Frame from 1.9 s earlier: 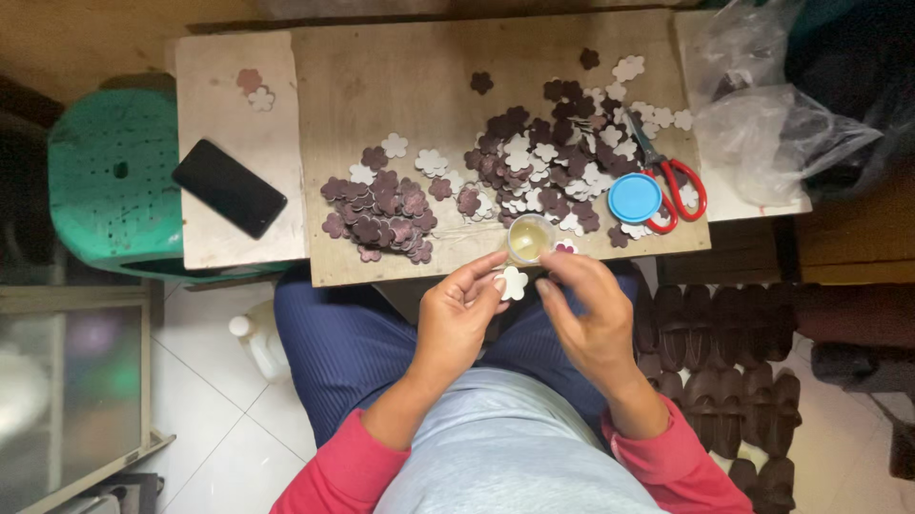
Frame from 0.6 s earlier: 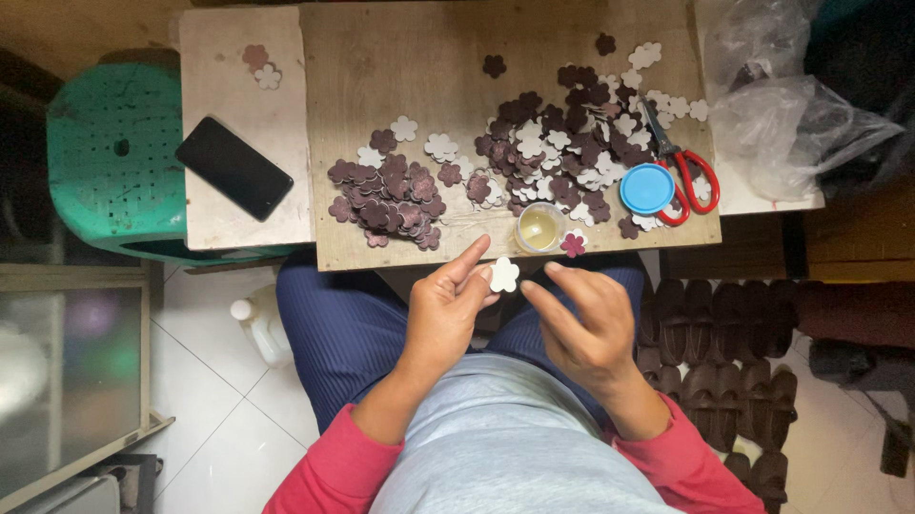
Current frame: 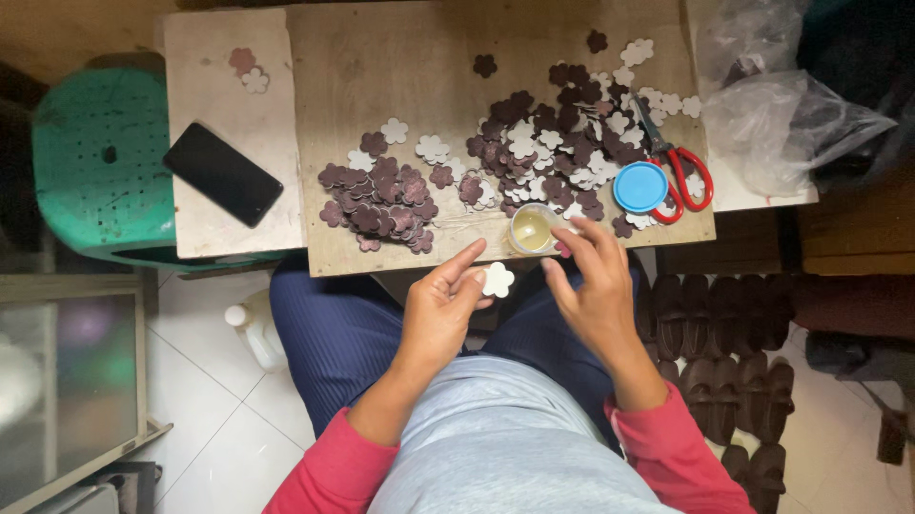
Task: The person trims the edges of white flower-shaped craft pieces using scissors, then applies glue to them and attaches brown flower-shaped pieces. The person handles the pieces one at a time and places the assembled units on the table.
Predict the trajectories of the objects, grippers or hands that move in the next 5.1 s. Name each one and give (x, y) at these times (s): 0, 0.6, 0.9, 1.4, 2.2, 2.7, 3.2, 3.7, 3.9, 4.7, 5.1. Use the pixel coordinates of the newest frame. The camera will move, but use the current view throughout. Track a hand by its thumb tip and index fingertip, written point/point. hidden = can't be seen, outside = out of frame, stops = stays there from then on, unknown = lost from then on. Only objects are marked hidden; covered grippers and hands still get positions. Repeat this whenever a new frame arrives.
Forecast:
white and brown flower cutout: (497, 280) (481, 279) (482, 275) (492, 277) (490, 285) (499, 293) (533, 290) (541, 306) (534, 302) (525, 300) (513, 311)
dark gray-brown flower cutout: (429, 147) (429, 147) (429, 147) (429, 147) (429, 147) (429, 147) (429, 147) (436, 154) (438, 156) (499, 301) (491, 317)
left hand: (480, 275)/(482, 241) (467, 278)/(467, 246) (469, 276)/(466, 241) (476, 277)/(475, 243) (476, 282)/(476, 250) (485, 289)/(487, 256) (446, 168)/(450, 155) (444, 170)/(442, 139) (446, 168)/(442, 133) (488, 290)/(505, 275) (476, 302)/(505, 289)
right hand: (544, 266)/(559, 233) (514, 259)/(534, 233) (521, 274)/(548, 250) (529, 303)/(514, 282) (519, 303)/(503, 280) (519, 295)/(534, 270) (553, 295)/(589, 251) (556, 313)/(582, 257) (550, 308)/(576, 250) (543, 299)/(558, 230) (535, 308)/(552, 229)

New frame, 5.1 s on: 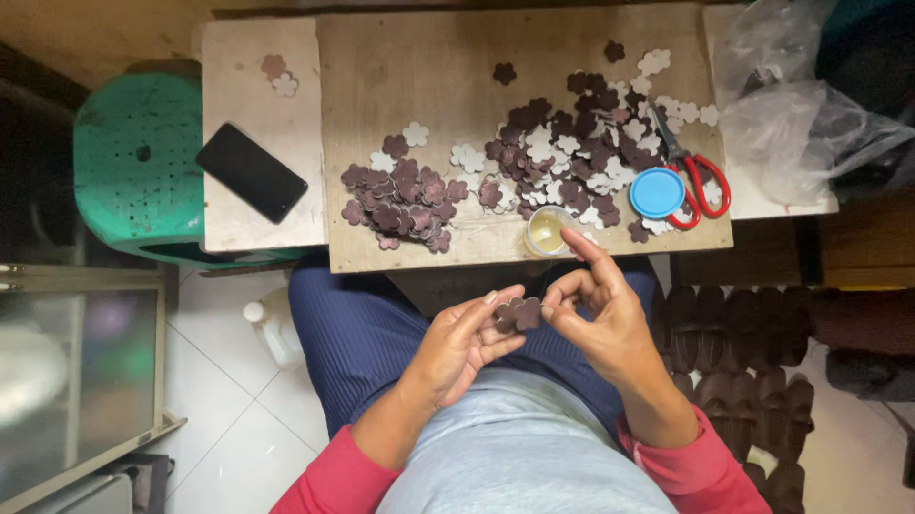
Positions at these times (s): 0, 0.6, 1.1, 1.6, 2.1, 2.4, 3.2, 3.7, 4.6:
white and brown flower cutout: (528, 313) (558, 295) (569, 303) (569, 279) (536, 283) (553, 281) (521, 295) stops
dark gray-brown flower cutout: (506, 316) (486, 242) (428, 136) stops
brown flower cutout: hidden hidden hidden (486, 177) (512, 288) (514, 293) stops
left hand: (491, 303)/(520, 292) (483, 247)/(487, 224) (486, 159)/(476, 142) (474, 159)/(479, 157) (493, 282)/(512, 268) (475, 276)/(508, 267) (506, 294)/(512, 267) (506, 297)/(507, 265) (509, 306)/(495, 262)
right hand: (549, 310)/(567, 233) (577, 297)/(602, 227) (589, 304)/(620, 241) (589, 283)/(621, 216) (559, 281)/(584, 201) (579, 280)/(606, 202) (539, 292)/(568, 216) (532, 300)/(565, 220) (535, 300)/(554, 232)

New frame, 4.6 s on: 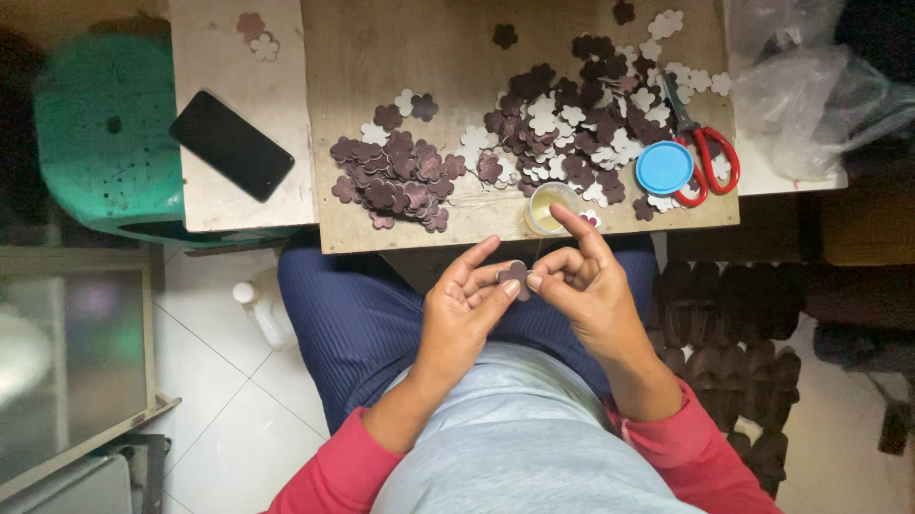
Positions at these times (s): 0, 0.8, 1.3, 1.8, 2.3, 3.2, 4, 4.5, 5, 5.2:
white and brown flower cutout: (515, 280) (518, 286) (518, 270) (507, 273) (465, 232) hidden hidden hidden hidden hidden
brown flower cutout: (515, 280) (518, 286) (518, 270) (507, 273) (465, 232) hidden hidden hidden hidden hidden
brown flower cutout: hidden hidden hidden hidden hidden hidden (471, 163) (497, 225) (474, 223) (468, 218)
white and brown flower cutout: hidden hidden hidden hidden hidden hidden hidden hidden (579, 177) (551, 212)
left hand: (509, 288)/(493, 242) (514, 298)/(497, 245) (517, 289)/(492, 236) (502, 284)/(483, 240) (460, 237)/(441, 202) (454, 128)/(452, 114) (480, 162)/(477, 154) (488, 235)/(476, 201) (487, 225)/(477, 184) (536, 229)/(524, 192)
right hand: (535, 282)/(555, 210) (532, 285)/(549, 218) (535, 268)/(557, 215) (524, 278)/(543, 218) (577, 249)/(606, 200) (580, 255)/(602, 212) (598, 212)/(619, 173) (561, 186)/(567, 129) (582, 171)/(612, 118) (573, 216)/(602, 153)

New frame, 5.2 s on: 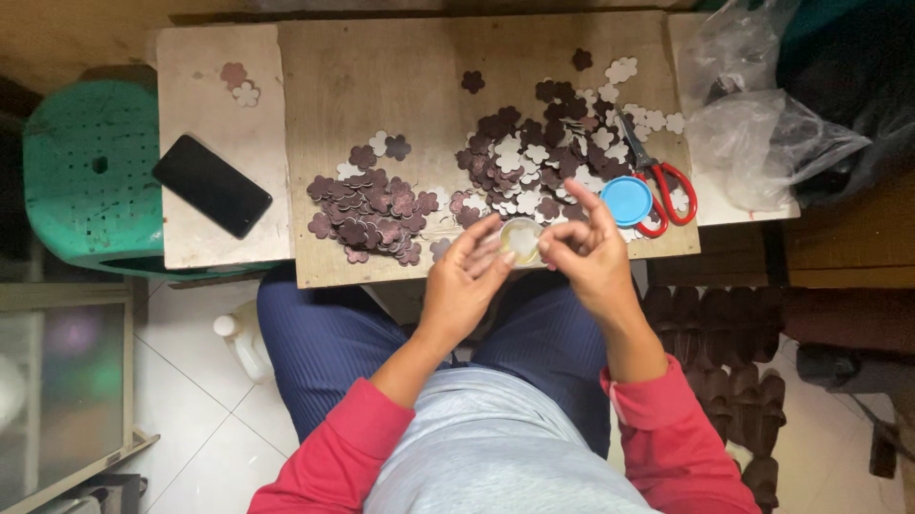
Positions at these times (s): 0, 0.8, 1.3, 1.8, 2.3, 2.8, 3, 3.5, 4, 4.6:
brown flower cutout: (440, 248) (440, 248) (440, 248) (440, 248) (440, 248) (440, 248) (440, 248) (440, 248) (448, 246) (474, 281)
white and brown flower cutout: (523, 241) (457, 269) (462, 271) (483, 280) (482, 290) (482, 289) (485, 290) (492, 310) (507, 282) (504, 296)
left hand: (509, 258)/(497, 222) (450, 271)/(454, 252) (454, 272)/(451, 243) (470, 284)/(467, 246) (468, 291)/(463, 253) (466, 289)/(461, 254) (467, 289)/(462, 255) (481, 306)/(485, 274) (457, 260)/(443, 228) (472, 273)/(477, 261)
right hand: (544, 245)/(570, 185) (502, 276)/(519, 245) (513, 290)/(535, 263) (515, 307)/(489, 282) (508, 308)/(485, 284) (513, 314)/(494, 291) (543, 299)/(534, 266) (508, 310)/(531, 253) (525, 290)/(559, 232) (524, 298)/(548, 236)

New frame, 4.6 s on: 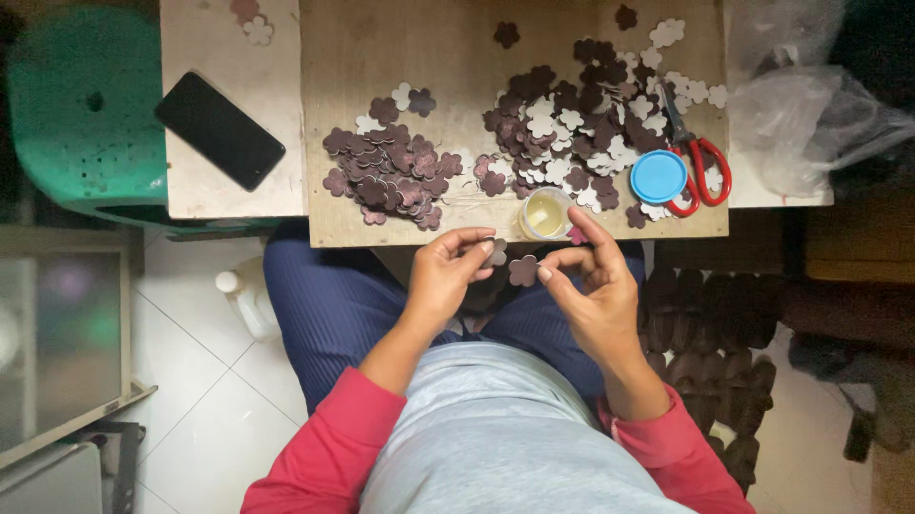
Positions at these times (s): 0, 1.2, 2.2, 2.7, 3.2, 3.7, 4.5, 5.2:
brown flower cutout: (493, 253) (504, 283) (505, 272) (504, 272) (507, 266) (502, 270) stops
white and brown flower cutout: (523, 270) (508, 284) (506, 272) (504, 272) (508, 266) (502, 271) stops
left hand: (488, 245)/(493, 232) (482, 265)/(510, 259) (500, 279)/(502, 252) (497, 278)/(501, 249) (500, 280)/(482, 236) (494, 273)/(483, 239) (498, 279)/(487, 243) (494, 269)/(488, 244)
right hand: (543, 273)/(574, 210) (531, 284)/(548, 214) (516, 285)/(545, 217) (514, 285)/(540, 218) (523, 275)/(549, 216) (518, 279)/(539, 219) (512, 285)/(532, 224) (502, 291)/(542, 219)

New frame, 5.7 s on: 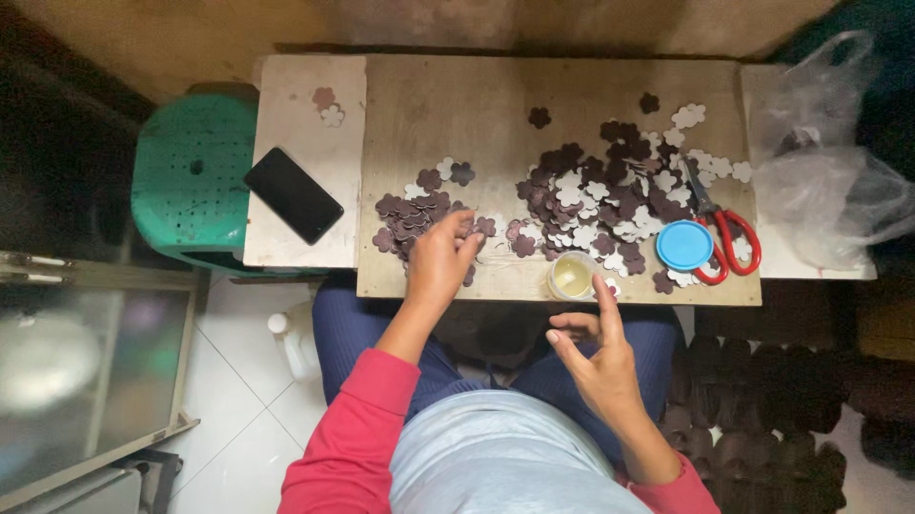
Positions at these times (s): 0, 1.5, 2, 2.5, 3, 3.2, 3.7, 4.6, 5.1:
dark gray-brown flower cutout: (462, 173) (500, 218) stops
white and brown flower cutout: (523, 246) (523, 246) (526, 247) (528, 245) (529, 243) (542, 278) (531, 296) (509, 319) (504, 323)
left hand: (480, 237)/(470, 213) (516, 254)/(512, 235) (522, 262)/(519, 240) (529, 256)/(519, 249) (512, 244)/(512, 237) (521, 268)/(529, 268) (510, 292)/(505, 258) (499, 312)/(484, 258) (496, 311)/(478, 254)
right hand: (553, 338)/(599, 276) (578, 312)/(596, 280) (542, 303)/(566, 275) (551, 311)/(583, 298) (577, 316)/(575, 293) (576, 321)/(562, 297) (532, 310)/(571, 249) (531, 344)/(515, 319) (532, 349)/(514, 327)

